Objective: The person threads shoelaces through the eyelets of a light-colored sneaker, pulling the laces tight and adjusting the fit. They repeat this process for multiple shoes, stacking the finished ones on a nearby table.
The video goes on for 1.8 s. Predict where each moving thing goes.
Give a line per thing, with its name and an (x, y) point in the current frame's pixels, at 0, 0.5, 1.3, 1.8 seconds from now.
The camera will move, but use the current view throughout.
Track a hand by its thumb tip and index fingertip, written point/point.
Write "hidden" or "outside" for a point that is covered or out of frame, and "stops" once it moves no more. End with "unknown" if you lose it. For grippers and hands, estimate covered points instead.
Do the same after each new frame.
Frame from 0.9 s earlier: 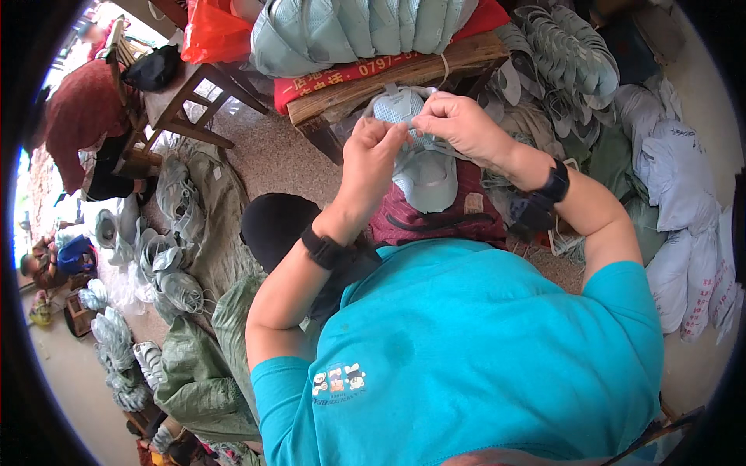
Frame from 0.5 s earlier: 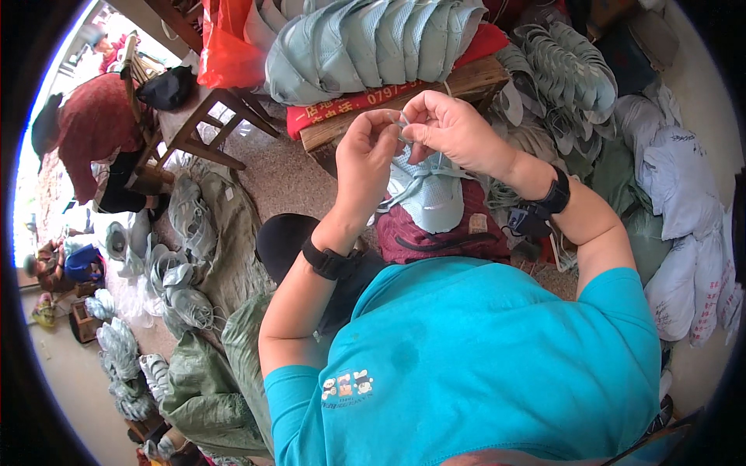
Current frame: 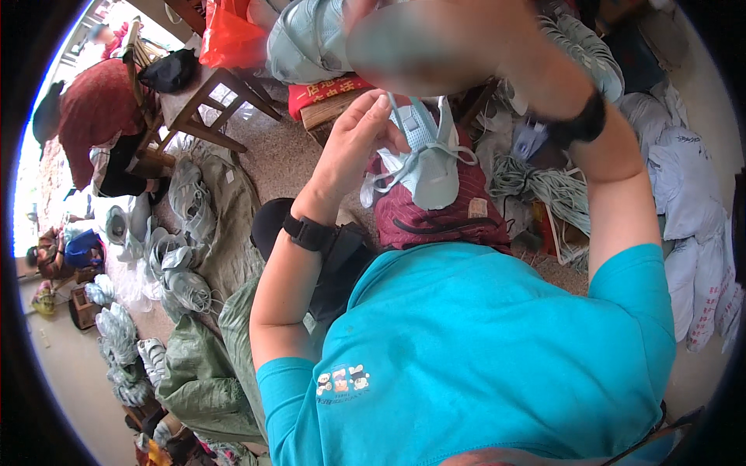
light blue shoelace: (413, 156) (447, 133) (403, 149) (396, 144)
left hand: (382, 99)/(402, 96) (428, 176)/(427, 213) (397, 160)/(390, 168) (406, 166)/(403, 174)

